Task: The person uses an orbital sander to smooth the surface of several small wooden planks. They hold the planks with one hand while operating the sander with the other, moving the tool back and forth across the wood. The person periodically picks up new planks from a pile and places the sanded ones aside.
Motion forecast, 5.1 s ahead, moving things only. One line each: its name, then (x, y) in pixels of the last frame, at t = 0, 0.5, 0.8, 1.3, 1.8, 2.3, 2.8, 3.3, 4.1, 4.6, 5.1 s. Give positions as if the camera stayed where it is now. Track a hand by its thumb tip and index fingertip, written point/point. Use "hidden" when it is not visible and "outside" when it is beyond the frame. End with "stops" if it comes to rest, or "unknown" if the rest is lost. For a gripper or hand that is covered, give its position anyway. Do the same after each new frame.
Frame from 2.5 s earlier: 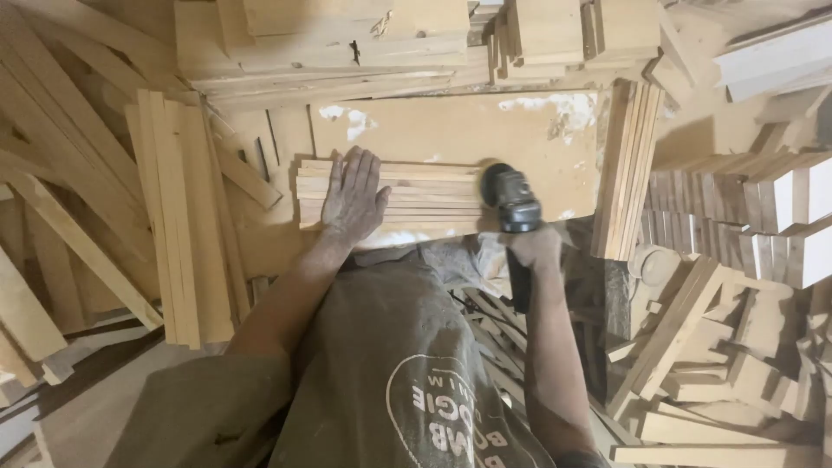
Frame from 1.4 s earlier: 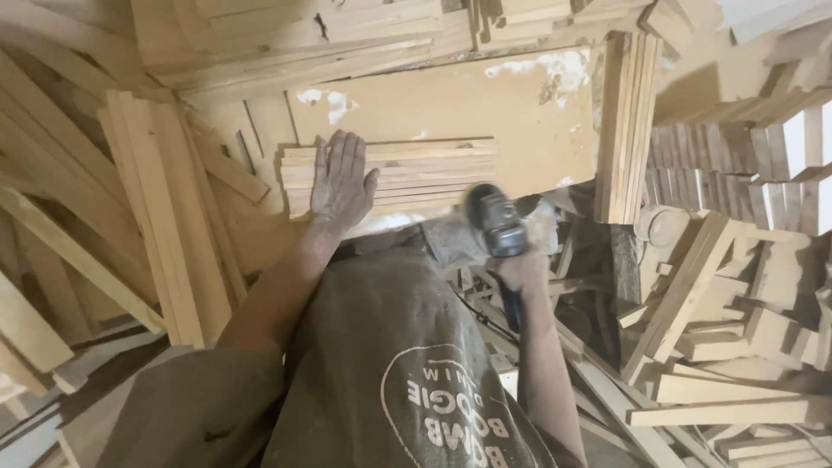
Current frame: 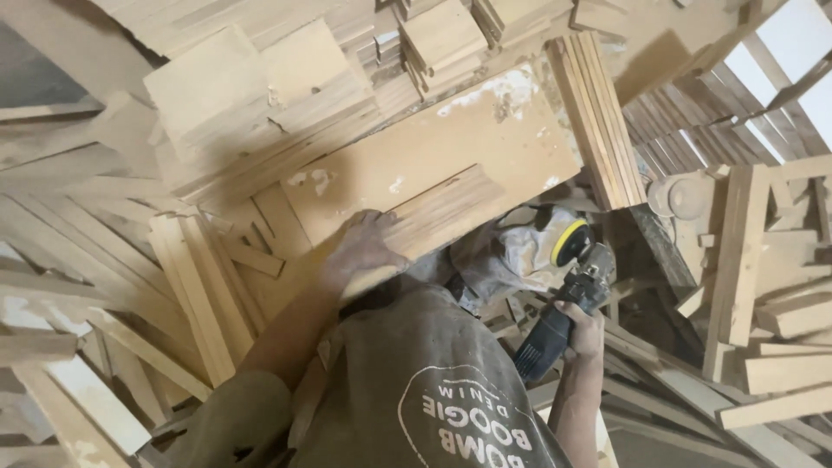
black sander with yellow pad: (572, 296) (563, 285) (562, 280) (561, 277) (560, 283) (561, 283) (555, 279) (553, 282) (478, 237) (489, 205) (501, 190)
first bundle of wooden slats: (406, 231) (401, 207) (393, 206) (376, 178) (377, 180) (372, 171) (370, 171) (370, 171) (396, 211) (392, 210) (387, 211)
left hand: (410, 268)/(395, 217) (385, 219)/(389, 198) (389, 232)/(388, 206) (379, 230)/(363, 157) (381, 215)/(364, 154) (385, 203)/(354, 147) (383, 215)/(371, 160) (382, 218)/(362, 154) (364, 211)/(348, 193) stops
right hand: (553, 302)/(562, 299) (546, 290)/(554, 284) (547, 283)/(551, 280) (543, 285)/(551, 280) (547, 290)/(555, 283) (541, 295)/(549, 287) (541, 290)/(549, 282) (537, 293)/(546, 287) (465, 265)/(478, 238) (490, 227)/(505, 212) (491, 218)/(508, 200)

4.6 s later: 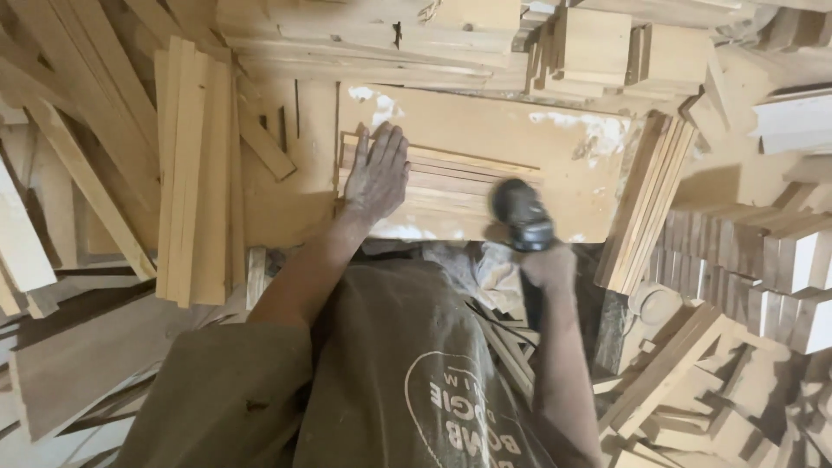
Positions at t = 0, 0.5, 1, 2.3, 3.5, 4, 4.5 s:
black sander with yellow pad: (529, 234) (547, 227) (567, 228) (525, 253) (568, 293) (564, 340) (585, 325)
first bundle of wooden slats: (438, 183) (435, 182) (442, 178) (440, 182) (444, 179) (425, 193) (405, 197)
left hand: (411, 166)/(405, 139) (409, 166)/(406, 139) (410, 164)/(406, 138) (413, 162)/(407, 136) (415, 164)/(412, 129) (424, 232)/(432, 164) (426, 196)/(372, 177)
right hand: (519, 256)/(536, 248) (524, 247)/(545, 239) (538, 257)/(548, 245) (527, 258)/(530, 255) (555, 293)/(561, 290) (548, 324)/(552, 314) (575, 329)/(572, 325)

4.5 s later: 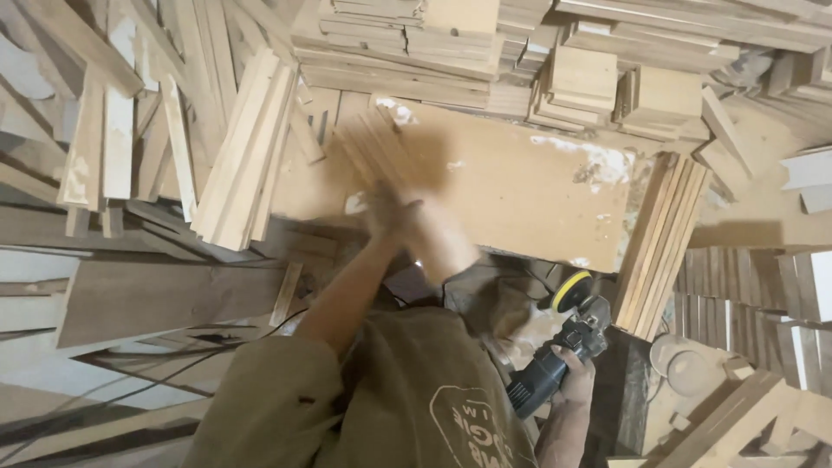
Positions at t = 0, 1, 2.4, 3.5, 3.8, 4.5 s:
black sander with yellow pad: (567, 344) (498, 263) (477, 225) (453, 249) (522, 273) (519, 319)
first bundle of wooden slats: (403, 198) (433, 185) (435, 178) (440, 177) (439, 179) (449, 193)
left hand: (421, 199)/(378, 177) (390, 214)/(417, 153) (390, 206)/(417, 147) (390, 210)/(416, 148) (391, 212)/(417, 149) (398, 224)/(422, 159)
right hand: (555, 346)/(555, 345) (466, 275)/(495, 269) (458, 239)/(480, 242) (439, 266)/(465, 251) (504, 274)/(521, 281) (508, 310)/(512, 318)

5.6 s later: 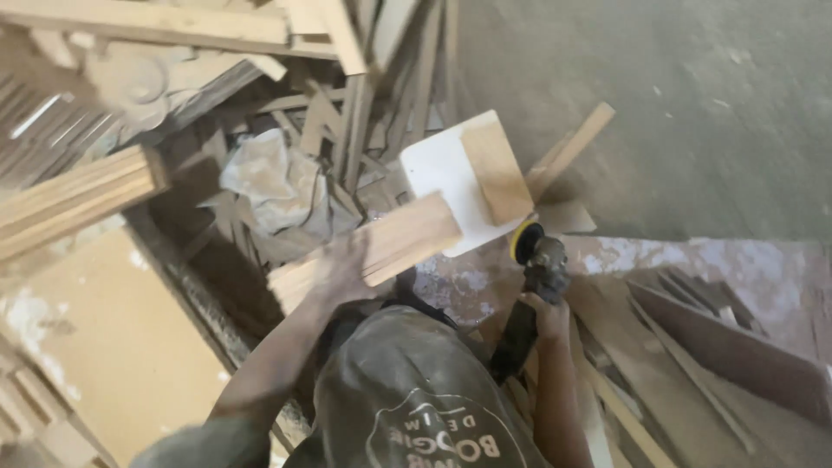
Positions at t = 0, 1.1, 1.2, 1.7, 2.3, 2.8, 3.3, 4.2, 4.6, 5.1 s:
black sander with yellow pad: (537, 292) (541, 363) (542, 366) (538, 364) (576, 380) (623, 327) (598, 302) (549, 215) (542, 213) (591, 286)
first bundle of wooden slats: (365, 255) (427, 228) (416, 225) (412, 220) (454, 190) (585, 299) stops
second bundle of wooden slats: (58, 214) (58, 214) (58, 214) (58, 214) (58, 214) (58, 214) (376, 76) (324, 237) (326, 247) (359, 203)
short flat wooden block: (497, 172) (500, 147) (488, 135) hidden hidden hidden hidden hidden hidden hidden
left hand: (384, 290)/(365, 232) (425, 266)/(446, 206) (417, 263)/(427, 202) (417, 259)/(415, 199) (465, 239)/(449, 173) (397, 209)/(395, 177) (352, 73)/(360, 52) (343, 261)/(285, 243) (331, 203)/(316, 187) (370, 98)/(372, 95)
right hand: (524, 295)/(528, 295) (527, 364)/(531, 364) (526, 368)/(527, 369) (521, 368)/(525, 368) (556, 385)/(563, 367) (616, 330)/(609, 317) (589, 305)/(589, 294) (540, 220)/(543, 195) (528, 214)/(529, 201) (585, 287)/(592, 271)

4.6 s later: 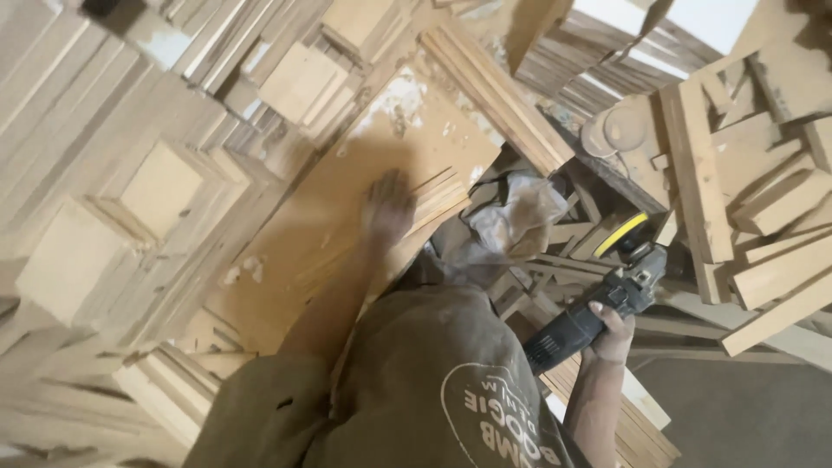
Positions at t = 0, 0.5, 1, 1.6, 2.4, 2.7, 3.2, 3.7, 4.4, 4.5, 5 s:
black sander with yellow pad: (605, 306) (620, 402) (619, 402) (614, 335) (604, 311) (602, 306) (612, 319) (613, 330) (589, 381) (588, 394) (582, 368)
second bundle of wooden slats: (390, 234) (441, 205) (441, 205) (389, 222) (380, 222) (379, 227) (380, 230) (381, 230) (388, 229) (388, 229) (380, 230)
single thin wooden slat: hidden hidden hidden hidden hidden hidden hidden hidden (408, 145) (431, 107) (429, 129)
left hand: (413, 197)/(406, 178) (499, 112)/(502, 109) (485, 107)/(505, 101) (374, 201)/(367, 175) (382, 268)/(360, 214) (407, 265)/(404, 226) (403, 268)/(406, 235) (389, 229)/(368, 207) (384, 148)/(394, 132) (417, 117)/(425, 110) (384, 223)/(369, 191)
right hand: (589, 299)/(598, 286) (612, 400)/(631, 388) (608, 398)/(610, 383) (605, 328)/(616, 314) (591, 308)/(597, 293) (588, 305)/(593, 291) (594, 320)/(598, 303) (595, 327)/(600, 315) (580, 381)/(580, 359) (583, 393)/(594, 369) (571, 364)/(579, 350)

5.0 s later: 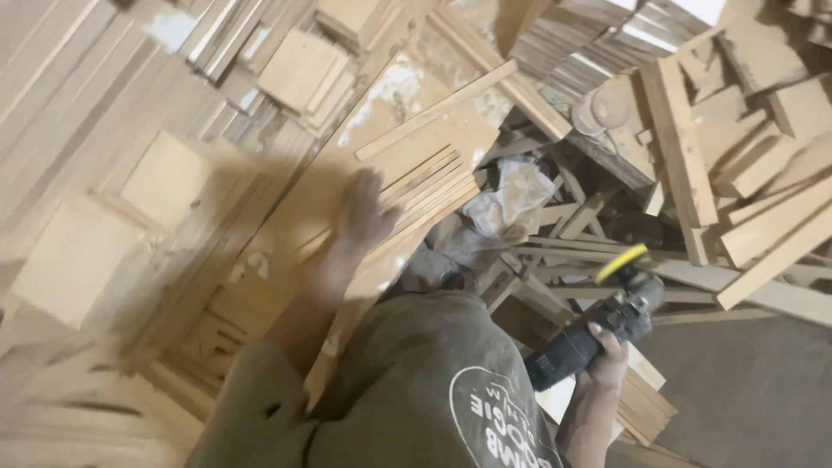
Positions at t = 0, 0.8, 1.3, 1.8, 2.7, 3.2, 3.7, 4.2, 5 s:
black sander with yellow pad: (603, 329) (425, 227) (432, 213) (474, 199) (470, 240) (442, 271) (497, 189) (416, 239) (569, 265)
left hand: (399, 206)/(380, 174) (367, 282)/(340, 221) (364, 282)/(340, 222) (364, 284)/(338, 222) (365, 283)/(338, 221) (365, 284)/(338, 222) (363, 285)/(337, 223) (367, 282)/(339, 221) (404, 251)/(383, 193)
right hand: (593, 326)/(598, 313) (430, 253)/(440, 225) (425, 247)/(432, 212) (462, 225)/(471, 178) (474, 266)/(481, 246) (455, 288)/(452, 263) (492, 206)/(510, 193) (418, 265)/(422, 231) (560, 262)/(563, 256)

